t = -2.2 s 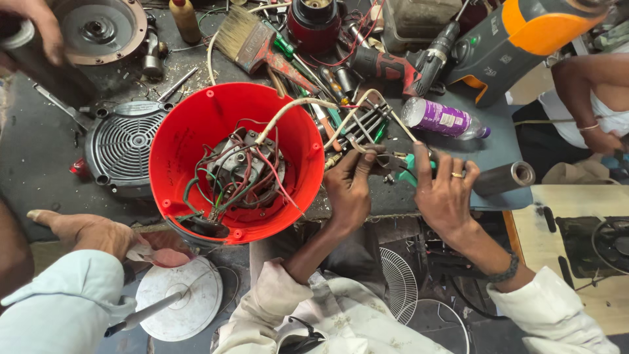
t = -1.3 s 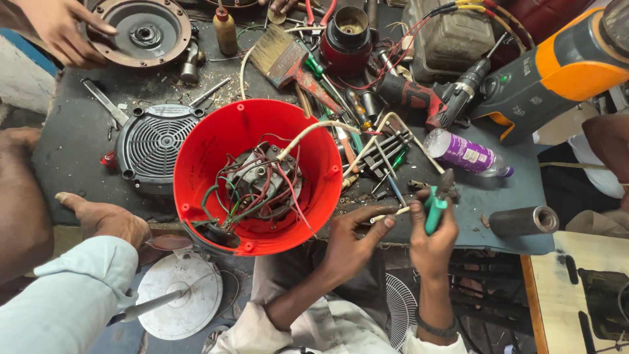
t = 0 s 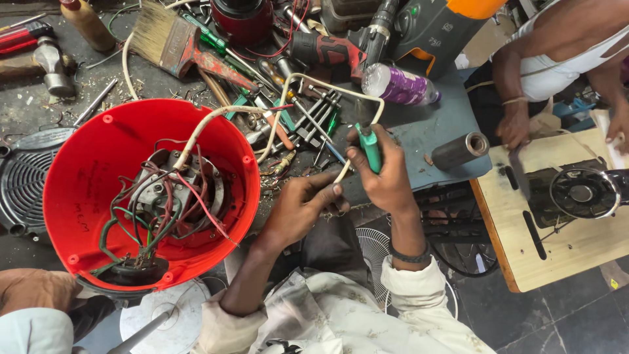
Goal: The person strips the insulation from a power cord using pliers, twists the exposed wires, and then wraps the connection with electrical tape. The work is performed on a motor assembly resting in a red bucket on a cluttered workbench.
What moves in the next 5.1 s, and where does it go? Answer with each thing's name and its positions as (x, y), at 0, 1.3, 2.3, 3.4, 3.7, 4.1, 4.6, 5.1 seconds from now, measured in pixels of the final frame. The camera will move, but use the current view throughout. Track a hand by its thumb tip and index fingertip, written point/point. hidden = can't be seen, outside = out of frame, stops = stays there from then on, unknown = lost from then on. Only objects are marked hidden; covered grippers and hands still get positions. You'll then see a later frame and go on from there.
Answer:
green-handled cutting pliers: (369, 144) (384, 178) (381, 181) (383, 180) (414, 181) (419, 185) (429, 175) (424, 158)
white power cord: (329, 87) (351, 49) outside outside outside (330, 5) outside outside
left hand: (338, 188)/(347, 172) (365, 170)/(364, 140) (363, 171)/(363, 143) (367, 150)/(365, 143) (370, 149)/(373, 144) (380, 148)/(385, 155) (371, 136)/(378, 136) (368, 134)/(375, 126)
right hand: (350, 149)/(353, 140) (379, 190)/(392, 141) (384, 202)/(401, 145) (385, 198)/(396, 150) (392, 174)/(398, 165) (393, 183)/(399, 176) (410, 173)/(419, 164) (423, 176)/(438, 122)

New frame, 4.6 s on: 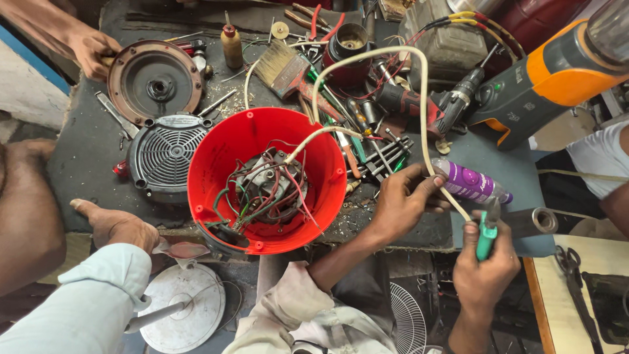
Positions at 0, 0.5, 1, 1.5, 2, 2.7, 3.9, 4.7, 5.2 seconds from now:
green-handled cutting pliers: (488, 228) (488, 209) (474, 197) (475, 200) (466, 204) (461, 200) (458, 195) (455, 196) (463, 203)
white power cord: (416, 51) (412, 37) (393, 69) (395, 70) (399, 83) (399, 88) (391, 94) (385, 97) (368, 97)
left hand: (438, 178)/(444, 180) (437, 175)/(444, 170) (428, 171)/(436, 166) (429, 172)/(437, 166) (430, 174)/(438, 174) (428, 176)/(435, 173) (423, 172)/(430, 170) (417, 169)/(426, 169) (402, 162)/(411, 164)
right hand: (469, 222)/(480, 216) (482, 226)/(509, 178) (481, 208)/(497, 169) (480, 215)/(493, 172) (477, 218)/(486, 176) (475, 214)/(475, 173) (475, 207)/(466, 168) (471, 209)/(467, 170) (474, 221)/(487, 171)

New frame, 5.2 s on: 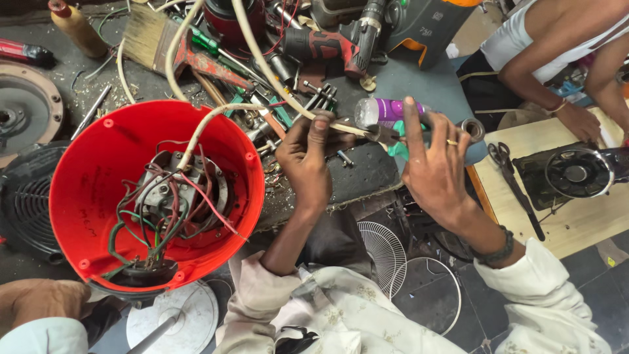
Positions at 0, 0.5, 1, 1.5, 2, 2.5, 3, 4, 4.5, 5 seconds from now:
green-handled cutting pliers: (397, 139) (417, 152) (397, 156) (369, 177) (363, 183) (365, 180) (360, 188) (364, 183) (373, 180) (387, 169)
white power cord: (255, 51) (259, 56) (273, 28) (305, 8) (311, 29) (317, 36) (314, 40) (319, 40) (348, 33) (333, 92)
left hand: (320, 117)/(332, 116) (313, 121)/(325, 119) (330, 143)/(337, 136) (330, 156)/(332, 132) (331, 159)/(335, 140) (331, 161)/(336, 143) (334, 163)/(339, 148) (339, 162)/(342, 141) (331, 159)/(345, 144) (345, 163)/(349, 121)
right hand: (413, 152)/(411, 99) (392, 158)/(388, 147) (383, 164)/(374, 156) (365, 186)/(359, 141) (359, 192)/(355, 148) (370, 195)/(360, 146) (364, 194)/(362, 152) (370, 196)/(367, 148) (371, 183)/(373, 140) (377, 172)/(377, 144)

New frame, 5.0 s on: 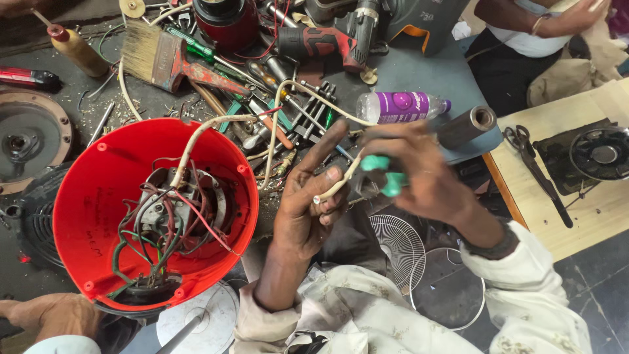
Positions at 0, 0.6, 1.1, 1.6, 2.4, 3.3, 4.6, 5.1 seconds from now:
green-handled cutting pliers: (380, 175) (379, 166) (393, 170) (389, 187) (398, 182) (382, 176) (373, 164) (374, 172)
white power cord: (319, 99) (323, 104) (308, 110) (325, 99) (330, 105) (314, 110) (305, 109) (306, 106)
left hand: (335, 173)/(340, 126) (318, 173)/(330, 167) (309, 175)/(337, 184) (319, 196)/(337, 191) (332, 192)/(345, 189) (321, 177)/(333, 182) (315, 168)/(326, 170) (316, 170)/(335, 174)
right hand: (371, 178)/(368, 150) (382, 171)/(365, 148) (367, 188)/(363, 179) (378, 175)/(391, 137) (383, 173)/(407, 139) (382, 168)/(392, 130) (385, 172)/(379, 124) (366, 162)/(379, 137)

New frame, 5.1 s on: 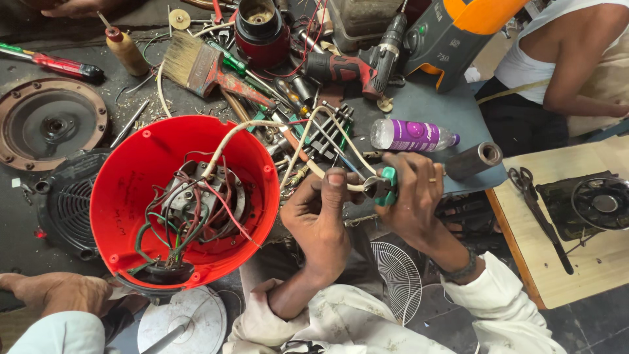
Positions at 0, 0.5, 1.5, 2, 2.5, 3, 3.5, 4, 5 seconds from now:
green-handled cutting pliers: (386, 186) (388, 187) (386, 185) (387, 189) (394, 147) (405, 172) (384, 153) (407, 107) (398, 185)
white power cord: (332, 118) (332, 116) (326, 116) (320, 115) (321, 113) (333, 114) (334, 110) (346, 118) (346, 127)
left hand: (336, 176)/(351, 182) (342, 186)/(350, 185) (333, 191)/(346, 195) (342, 198)/(356, 200) (320, 174)/(338, 177) (316, 159)/(338, 161) (353, 152)/(356, 131) (365, 161)/(371, 155) (359, 181)/(355, 161)
right hand: (379, 177)/(394, 154) (376, 170)/(392, 155) (370, 169)/(395, 148) (361, 182)/(384, 169) (370, 144)/(375, 139) (381, 170)/(382, 155) (366, 157)/(371, 153) (381, 122)/(378, 120) (380, 198)/(378, 153)

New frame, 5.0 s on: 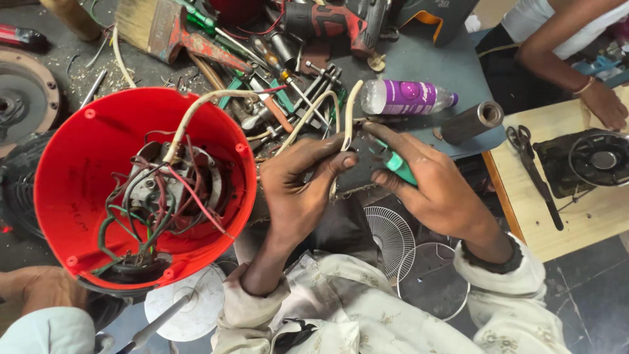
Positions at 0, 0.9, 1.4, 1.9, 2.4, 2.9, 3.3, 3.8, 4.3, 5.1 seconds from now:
green-handled cutting pliers: (393, 160) (389, 173) (391, 176) (429, 127) (363, 96) (360, 127) (423, 140) (349, 129) (397, 178) (383, 183)
white power cord: (332, 96) (330, 100) (335, 107) (334, 118) (322, 137) (316, 145) (343, 132) (308, 151) (327, 139) (329, 137)
left hand: (349, 158)/(344, 136) (344, 163)/(341, 144) (343, 172)/(340, 151) (329, 159)/(333, 145) (367, 182)/(372, 176) (349, 175)/(356, 168) (344, 169)/(344, 157) (346, 182)/(347, 173) (338, 174)/(342, 157) (342, 175)/(340, 155)
right hand: (374, 176)/(370, 125) (376, 187)/(377, 148) (378, 188)/(381, 155) (400, 113)/(416, 96) (339, 120)/(336, 119) (350, 139)/(342, 143) (382, 153)/(384, 143) (338, 144)/(328, 153) (377, 185)/(377, 148) (368, 200)/(357, 156)

